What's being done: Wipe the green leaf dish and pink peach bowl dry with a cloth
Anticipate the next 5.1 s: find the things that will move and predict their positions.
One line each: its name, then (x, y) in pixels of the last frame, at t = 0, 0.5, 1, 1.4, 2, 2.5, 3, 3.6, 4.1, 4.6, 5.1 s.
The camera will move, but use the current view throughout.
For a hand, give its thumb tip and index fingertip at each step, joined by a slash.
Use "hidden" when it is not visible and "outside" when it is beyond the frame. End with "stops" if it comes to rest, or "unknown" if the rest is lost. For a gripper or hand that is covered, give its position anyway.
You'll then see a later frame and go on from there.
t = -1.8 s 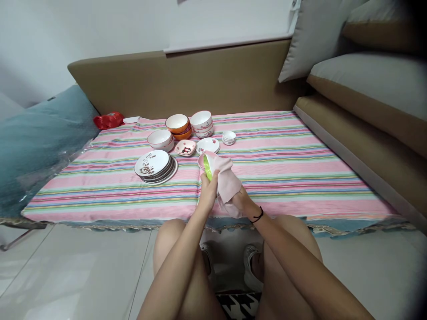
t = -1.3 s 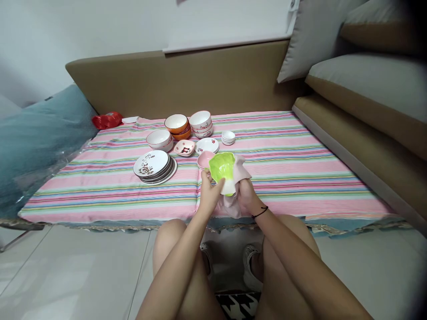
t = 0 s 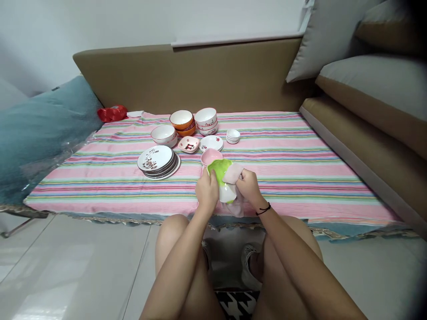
green and white leaf-shaped dish: (223, 178) (230, 200) (224, 179) (218, 170) (225, 177) (220, 199) (218, 184) (212, 166) (222, 163) (223, 164) (221, 178)
pale pink cloth: (234, 178) (238, 186) (236, 177) (228, 190) (235, 181) (234, 187) (232, 181) (224, 189) (234, 184) (235, 185) (237, 185)
left hand: (212, 170)/(214, 171) (230, 183)/(229, 189) (217, 171)/(220, 173) (208, 167)/(210, 168) (220, 172)/(219, 171) (219, 183)/(220, 186) (214, 173)/(213, 174) (199, 164)/(203, 167) (223, 170)/(218, 164) (222, 171)/(215, 158) (216, 170)/(215, 177)
right hand: (234, 177)/(235, 180) (240, 182)/(242, 185) (237, 177)/(234, 175) (226, 186)/(231, 193) (234, 178)/(235, 184) (234, 187)/(237, 190) (228, 180)/(231, 185) (219, 187)/(217, 189) (235, 173)/(235, 174) (232, 174)/(232, 168) (239, 172)/(240, 174)

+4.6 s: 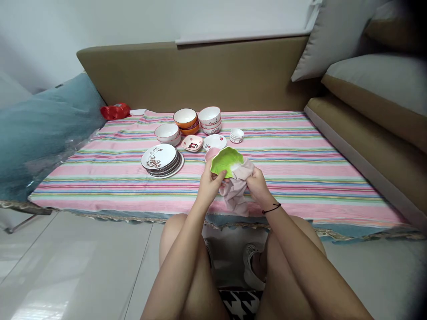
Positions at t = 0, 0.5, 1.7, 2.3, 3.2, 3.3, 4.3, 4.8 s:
green and white leaf-shaped dish: (228, 163) (226, 177) (226, 177) (226, 177) (225, 173) (225, 172) (231, 173) (244, 174)
pale pink cloth: (239, 185) (242, 185) (244, 184) (244, 184) (244, 183) (244, 184) (247, 181) (260, 174)
left hand: (227, 170)/(220, 157) (221, 169)/(219, 176) (220, 169)/(221, 174) (219, 168)/(218, 177) (218, 167)/(217, 174) (219, 168)/(219, 175) (228, 173)/(229, 182) (238, 180)/(237, 190)
right hand: (236, 173)/(236, 167) (244, 171)/(245, 174) (241, 172)/(241, 168) (243, 172)/(242, 165) (246, 171)/(247, 164) (242, 175)/(243, 162) (240, 175)/(241, 165) (273, 159)/(238, 159)

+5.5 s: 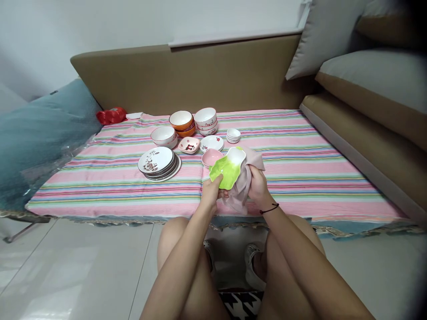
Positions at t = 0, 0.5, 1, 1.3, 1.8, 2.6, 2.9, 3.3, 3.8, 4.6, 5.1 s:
green and white leaf-shaped dish: (228, 169) (241, 179) (231, 187) (224, 175) (228, 175) (223, 174) (227, 177) (224, 171) (234, 166) (223, 161) (224, 160)
pale pink cloth: (245, 178) (247, 164) (234, 174) (239, 184) (240, 186) (236, 188) (234, 187) (236, 187) (240, 184) (239, 175) (251, 169)
left hand: (224, 174)/(225, 181) (237, 178)/(233, 190) (220, 174)/(222, 178) (213, 169)/(212, 168) (221, 170)/(219, 168) (213, 172)/(214, 166) (217, 176)/(222, 167) (215, 173)/(219, 164) (224, 172)/(218, 160) (207, 167)/(209, 161) (207, 168)/(206, 158)
right hand: (246, 164)/(242, 162) (242, 165)/(246, 173) (235, 175)/(235, 178) (239, 171)/(240, 176) (241, 170)/(238, 168) (239, 171)/(238, 175) (239, 175)/(236, 178) (243, 173)/(238, 175) (254, 170)/(250, 172) (242, 168)/(241, 163) (255, 165)/(249, 169)

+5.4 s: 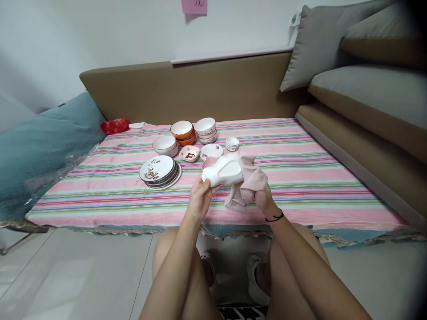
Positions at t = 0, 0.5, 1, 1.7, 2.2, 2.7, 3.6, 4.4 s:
green and white leaf-shaped dish: (223, 171) (235, 182) (235, 182) (232, 181) (222, 182) (224, 176) (229, 177) (229, 177)
pale pink cloth: (248, 180) (248, 186) (247, 189) (241, 188) (231, 185) (236, 184) (240, 192) (241, 190)
left hand: (211, 178)/(211, 167) (227, 191)/(229, 180) (230, 187)/(227, 176) (233, 191)/(227, 179) (231, 187)/(225, 177) (228, 184)/(221, 177) (221, 181)/(217, 173) (226, 183)/(221, 174)
right hand: (247, 178)/(240, 175) (250, 171)/(249, 167) (251, 167)/(250, 167) (244, 170)/(240, 171) (230, 183)/(223, 168) (238, 176)/(234, 161) (246, 168)/(245, 168) (247, 168)/(243, 168)

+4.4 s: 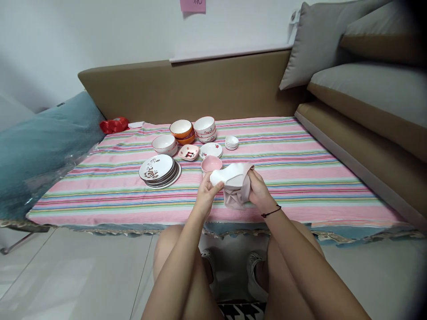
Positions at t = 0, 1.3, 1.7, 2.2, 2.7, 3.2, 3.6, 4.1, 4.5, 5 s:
green and white leaf-shaped dish: (228, 176) (230, 175) (227, 173) (220, 167) (230, 174) (231, 174) (224, 178) (213, 179) (213, 178) (218, 182)
pale pink cloth: (240, 188) (242, 189) (243, 179) (246, 177) (251, 177) (240, 180) (234, 183) (231, 182) stops
left hand: (225, 181)/(220, 173) (232, 187)/(225, 171) (230, 182)/(228, 180) (216, 173)/(221, 175) (232, 184)/(230, 182) (229, 182)/(232, 178) (219, 182)/(222, 180) (215, 180)/(214, 183) (214, 178)/(214, 180) (215, 179)/(215, 188)
right hand: (246, 166)/(242, 167) (246, 170)/(243, 168) (244, 173)/(242, 167) (259, 165)/(255, 157) (260, 164)/(248, 160) (238, 171)/(243, 179) (234, 175)/(240, 185) (237, 174)/(235, 183) (240, 174)/(232, 176) (233, 177)/(233, 180)

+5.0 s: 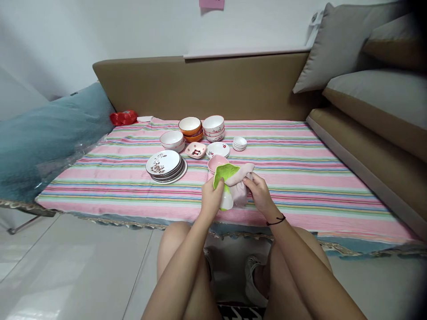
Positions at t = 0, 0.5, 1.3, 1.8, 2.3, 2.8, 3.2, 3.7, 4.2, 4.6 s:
green and white leaf-shaped dish: (225, 181) (229, 182) (229, 181) (232, 192) (230, 197) (219, 186) (211, 184) (210, 184) (216, 184) (218, 184)
pale pink cloth: (240, 181) (242, 180) (240, 180) (244, 186) (241, 191) (228, 177) (215, 171) (227, 186) (226, 182) (227, 182)
left hand: (223, 178)/(222, 188) (223, 182)/(223, 189) (228, 182)/(228, 187) (234, 190)/(234, 195) (231, 192)/(235, 196) (224, 177)/(221, 179) (208, 174)/(209, 176) (207, 171)/(211, 176) (214, 172)/(216, 184) (225, 175)/(223, 183)
right hand: (242, 178)/(241, 181) (240, 181)/(241, 177) (243, 177)/(245, 178) (247, 174)/(245, 165) (237, 181)/(236, 171) (247, 173)/(246, 170) (226, 192)/(227, 177) (237, 189)/(233, 183) (239, 177)/(239, 180) (231, 185)/(236, 181)

